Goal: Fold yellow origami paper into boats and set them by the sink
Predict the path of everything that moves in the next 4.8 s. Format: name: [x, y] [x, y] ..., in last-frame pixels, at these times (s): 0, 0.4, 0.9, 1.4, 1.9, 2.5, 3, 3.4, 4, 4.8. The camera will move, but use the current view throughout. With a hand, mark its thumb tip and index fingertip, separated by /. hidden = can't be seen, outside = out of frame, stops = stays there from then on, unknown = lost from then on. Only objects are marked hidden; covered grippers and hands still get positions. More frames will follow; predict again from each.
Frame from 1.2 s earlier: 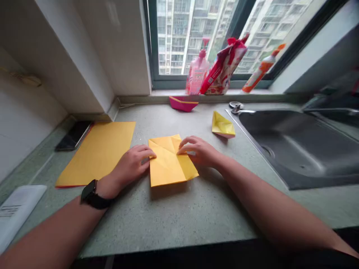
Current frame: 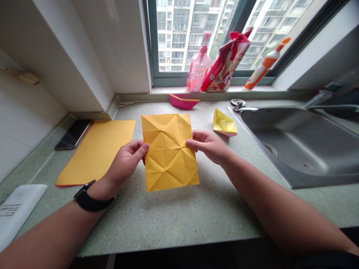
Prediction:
left hand: [149, 144]/[149, 150] [152, 155]/[157, 154] [151, 152]/[153, 152] [151, 160]/[156, 160] [155, 157]/[155, 152] [160, 163]/[166, 151] [168, 179]/[173, 160] [167, 181]/[172, 161] [161, 170]/[164, 168] [156, 166]/[154, 173]
right hand: [185, 143]/[182, 144] [182, 146]/[184, 148] [185, 153]/[179, 152] [186, 159]/[178, 160] [180, 156]/[177, 153] [179, 153]/[178, 135] [176, 157]/[173, 155] [179, 170]/[170, 162] [185, 161]/[183, 164] [188, 159]/[187, 163]

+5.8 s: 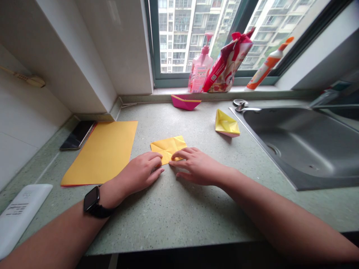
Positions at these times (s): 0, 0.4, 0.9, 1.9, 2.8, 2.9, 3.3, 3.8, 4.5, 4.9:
creased yellow origami paper: [169, 149] [170, 149] [170, 149] [170, 150] [166, 151] [166, 151] [166, 151] [159, 143] [153, 144] [162, 148]
left hand: [163, 170]/[165, 166] [165, 174]/[170, 167] [163, 172]/[167, 170] [158, 166]/[156, 171] [157, 160]/[155, 148] [158, 160]/[156, 148] [154, 158]/[158, 146] [146, 145]/[148, 144] [164, 167]/[163, 151] [163, 170]/[168, 167]
right hand: [177, 176]/[168, 167] [179, 168]/[169, 167] [186, 163]/[185, 165] [191, 153]/[191, 158] [180, 156]/[172, 159] [180, 155]/[173, 158] [179, 156]/[173, 157] [180, 153]/[172, 138] [173, 159]/[169, 161] [184, 155]/[180, 156]

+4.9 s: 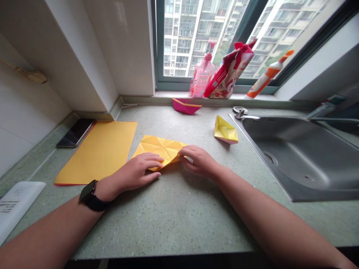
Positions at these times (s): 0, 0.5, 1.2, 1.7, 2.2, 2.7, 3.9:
left hand: [160, 174]/[164, 171] [161, 176]/[168, 165] [163, 180]/[171, 170] [166, 186]/[174, 169] [164, 188]/[173, 170] [169, 184]/[175, 166] [144, 167]/[154, 168]
right hand: [181, 158]/[178, 160] [179, 157]/[173, 151] [176, 156]/[169, 156] [172, 164]/[169, 166] [177, 164]/[176, 166] [182, 153]/[178, 154] [178, 159]/[176, 161]

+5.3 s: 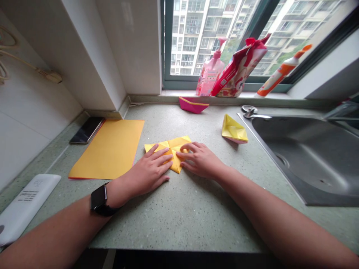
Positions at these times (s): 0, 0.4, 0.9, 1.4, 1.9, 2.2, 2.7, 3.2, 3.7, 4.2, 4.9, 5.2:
creased yellow origami paper: [172, 152] [172, 150] [173, 149] [173, 148] [173, 149] [173, 149] [172, 149] [173, 148] [173, 152] [180, 159] [178, 164] [174, 169]
left hand: [170, 177]/[174, 166] [170, 182]/[178, 165] [171, 183]/[179, 169] [170, 185]/[181, 171] [169, 178]/[175, 169] [159, 165]/[161, 164] [149, 151]/[148, 147] [169, 178]/[176, 166] [168, 176]/[172, 170] [162, 164]/[170, 166] [165, 169]/[169, 165] [171, 186]/[169, 163]
right hand: [181, 163]/[176, 157] [181, 160]/[177, 156] [180, 165]/[173, 162] [180, 168]/[174, 167] [180, 168]/[175, 166] [180, 167]/[174, 166] [181, 167]/[174, 166] [181, 164]/[174, 162] [185, 158]/[182, 156] [188, 152]/[180, 152] [185, 162]/[175, 164] [184, 176]/[175, 170]

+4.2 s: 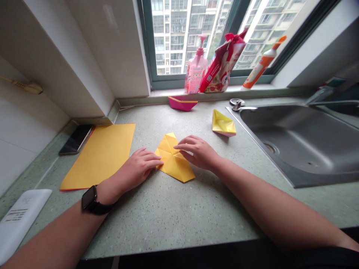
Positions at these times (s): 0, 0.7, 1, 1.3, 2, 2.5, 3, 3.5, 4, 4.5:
creased yellow origami paper: [173, 158] [172, 163] [168, 169] [166, 168] [166, 166] [168, 167] [170, 166] stops
left hand: [156, 165]/[164, 166] [159, 170]/[164, 165] [167, 186]/[163, 163] [166, 183]/[164, 162] [162, 182]/[169, 166] [155, 178]/[167, 174] [158, 168]/[159, 170] [155, 166]/[163, 160] [159, 174]/[173, 170] [168, 183]/[174, 170]
right hand: [180, 150]/[173, 151] [179, 161]/[169, 163] [178, 175]/[169, 169] [177, 180]/[168, 174] [174, 177]/[167, 169] [179, 166]/[175, 170] [179, 165]/[184, 168] [180, 159]/[173, 157] [180, 157]/[173, 155] [179, 170]/[178, 173]

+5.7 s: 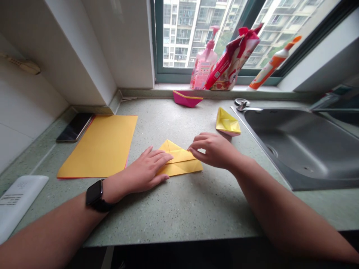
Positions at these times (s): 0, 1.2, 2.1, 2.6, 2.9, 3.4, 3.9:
creased yellow origami paper: [175, 159] [169, 159] [166, 161] [166, 161] [170, 159] [175, 160] [176, 160]
left hand: [168, 177]/[175, 162] [165, 170]/[168, 168] [144, 175]/[143, 175] [156, 160]/[156, 160] [165, 176]/[170, 171] stops
right hand: [191, 150]/[191, 156] [176, 164]/[173, 167] [176, 165]/[172, 167] [176, 165]/[171, 167] [177, 167]/[173, 168] [189, 162]/[196, 167] [195, 155]/[205, 162]

